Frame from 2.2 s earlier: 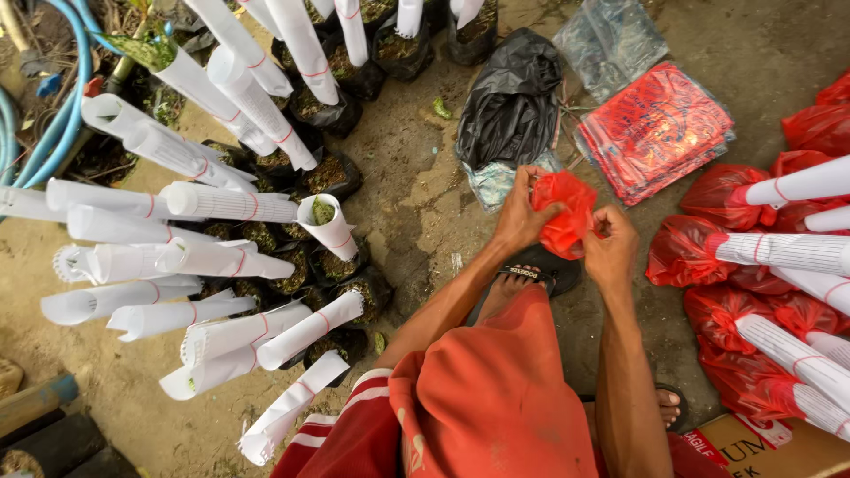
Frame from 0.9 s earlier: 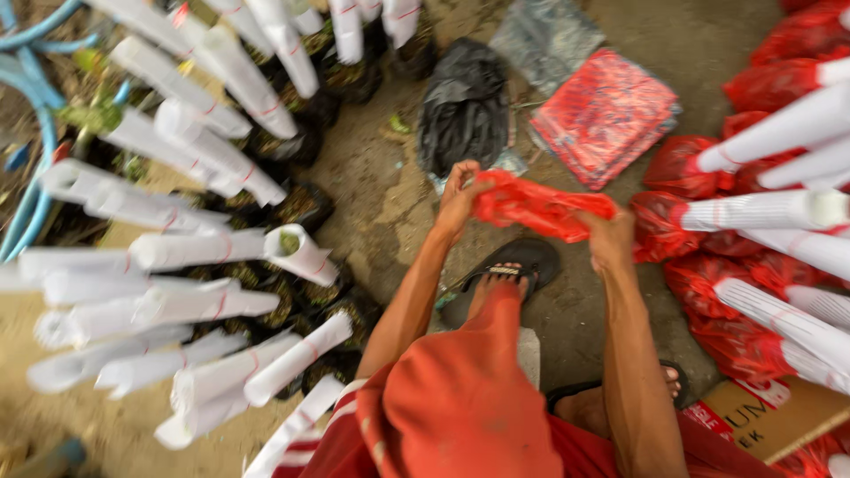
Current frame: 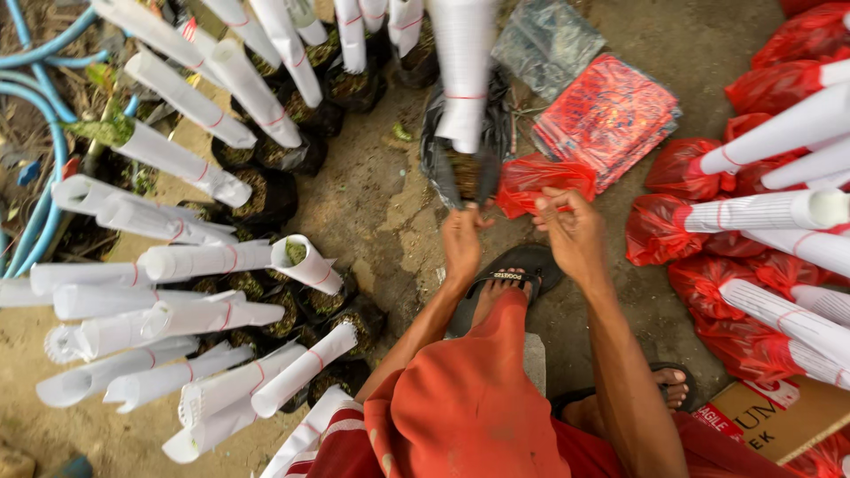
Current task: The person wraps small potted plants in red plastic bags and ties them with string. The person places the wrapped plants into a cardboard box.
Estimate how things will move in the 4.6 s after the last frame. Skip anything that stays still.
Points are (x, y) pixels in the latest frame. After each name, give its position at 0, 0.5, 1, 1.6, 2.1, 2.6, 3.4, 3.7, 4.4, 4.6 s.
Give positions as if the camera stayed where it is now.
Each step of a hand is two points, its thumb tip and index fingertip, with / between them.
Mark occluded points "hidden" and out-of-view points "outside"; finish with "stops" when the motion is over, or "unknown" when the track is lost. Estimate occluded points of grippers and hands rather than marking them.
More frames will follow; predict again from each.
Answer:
red plastic bag: (542, 183) (510, 185) (520, 207) (525, 216) (531, 202) (534, 199) (552, 203) (557, 205) (558, 218) (551, 211)
potted plant in long printed paper sleeve: (464, 93) (692, 141) (665, 133) (583, 176) (593, 158) (618, 153) (693, 148) (680, 153) (687, 172) (668, 171)
left hand: (471, 205)/(481, 215) (576, 226)/(569, 239) (496, 202)/(471, 191) (495, 208)/(497, 179) (507, 211)/(502, 176) (509, 199)/(499, 199) (557, 225)/(563, 213) (556, 216)/(564, 204) (558, 226)/(561, 197) (554, 221)/(550, 197)
right hand: (548, 201)/(549, 208) (597, 202)/(589, 214) (593, 184)/(585, 192) (567, 216)/(560, 222) (564, 204)/(570, 208) (574, 213)/(576, 212) (592, 207)/(601, 222) (581, 228)/(586, 214) (573, 210)/(571, 208) (560, 210)/(565, 210)

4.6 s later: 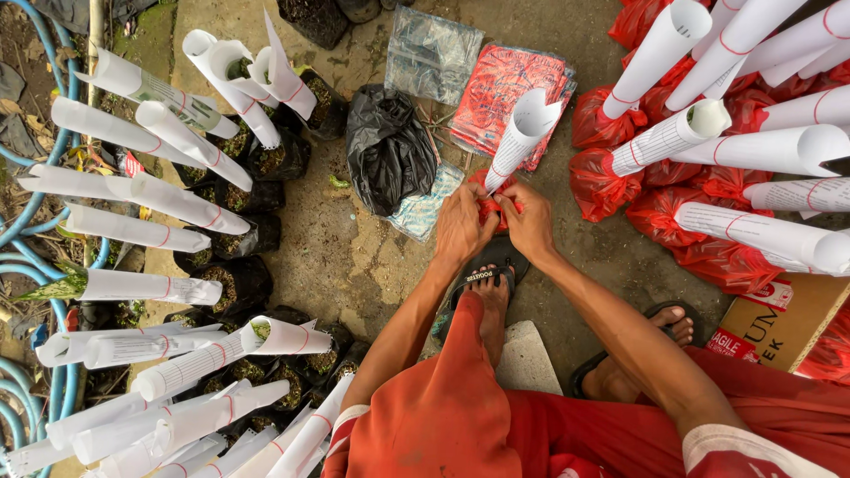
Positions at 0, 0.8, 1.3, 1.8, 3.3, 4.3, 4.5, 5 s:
red plastic bag: (489, 202) (497, 199) (492, 196) (493, 195) (488, 201) (533, 196) (579, 215) outside
potted plant in long printed paper sleeve: (515, 149) (523, 140) (519, 135) (539, 149) (545, 149) (527, 150) (522, 167) hidden
left hand: (494, 210)/(480, 191) (495, 213)/(487, 210) (473, 206)/(465, 216) (491, 210)/(479, 197) (496, 217)/(484, 208) (499, 216)/(491, 171) (517, 230)/(494, 175) outside
right hand: (498, 197)/(504, 196) (514, 197)/(515, 197) (529, 175)/(535, 185) (515, 225)/(508, 218) (503, 208)/(497, 214) (490, 218)/(504, 174) (530, 229)/(537, 172) outside

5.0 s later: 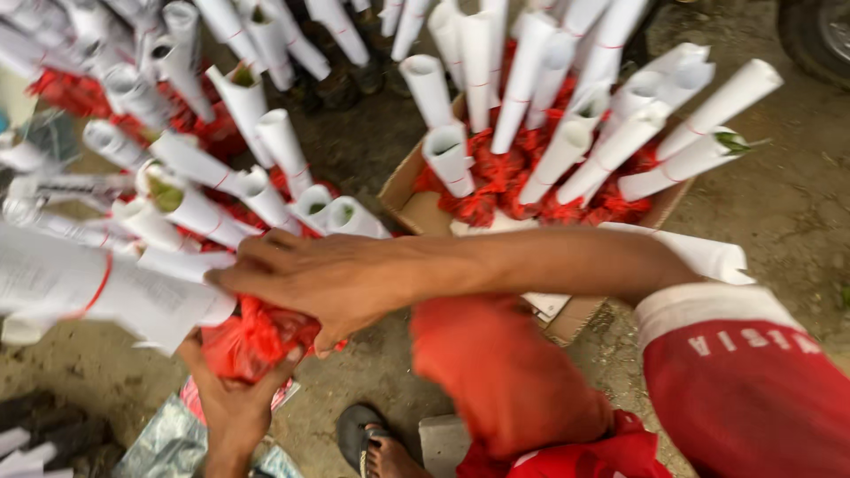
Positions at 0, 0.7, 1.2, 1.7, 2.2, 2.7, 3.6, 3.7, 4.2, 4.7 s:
red plastic bag: (259, 339) outside (784, 187) (716, 150) (754, 116) (788, 136) stops
potted plant in long printed paper sleeve: (120, 292) outside outside (789, 161) (830, 122) (821, 116) stops
left hand: (295, 353)/(215, 310) (552, 207)/(567, 198) (604, 228)/(593, 215) (533, 148)/(525, 148) (590, 85)/(606, 77) outside (510, 48)/(499, 18) (508, 51)/(497, 22) (530, 32)/(535, 12) (513, 111)/(503, 93)
right hand: (318, 359)/(219, 275) (733, 245)/(760, 191) (702, 223)/(765, 209) (659, 209)/(710, 189) (683, 171)/(739, 138) (700, 164)/(736, 130) (633, 12)/(625, 3) (647, 3)/outside (623, 16)/(608, 6) (559, 197)/(552, 186)

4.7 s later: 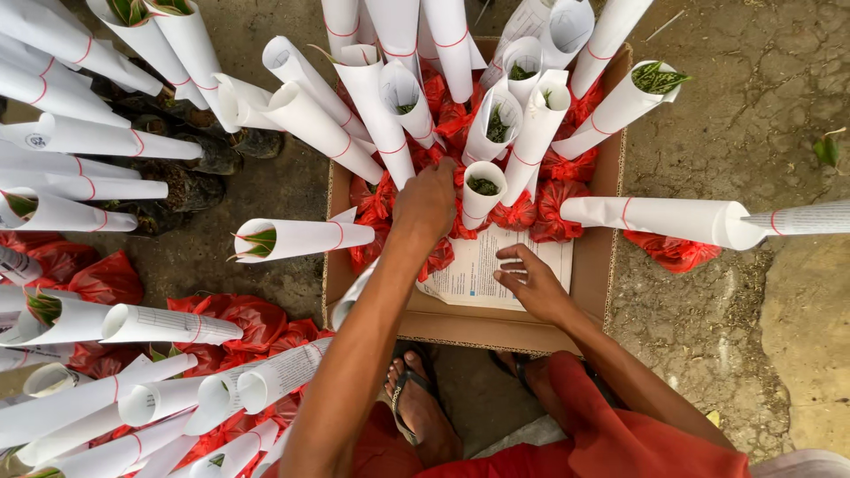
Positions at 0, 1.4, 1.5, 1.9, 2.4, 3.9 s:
red-bagged plant in short paper sleeve: (479, 197) (500, 291) (518, 337) (514, 356) stops
red-bagged plant in slim paper sleeve: (534, 143) (534, 143) (534, 143) (581, 119) (469, 227) (448, 264)
red-bagged plant in tall paper sleeve: (450, 46) (450, 46) (450, 46) (450, 46) (450, 46) (491, 68)
left hand: (449, 191)/(446, 168) (461, 278)/(465, 253) (460, 274)/(460, 253) (489, 240)/(487, 219) (445, 159)/(454, 150) (469, 163)/(461, 114)
right hand: (497, 269)/(498, 254) (515, 306)/(509, 247) (524, 317)/(500, 262) (518, 206)/(579, 163) (490, 290)/(494, 235) (472, 147)/(496, 103)

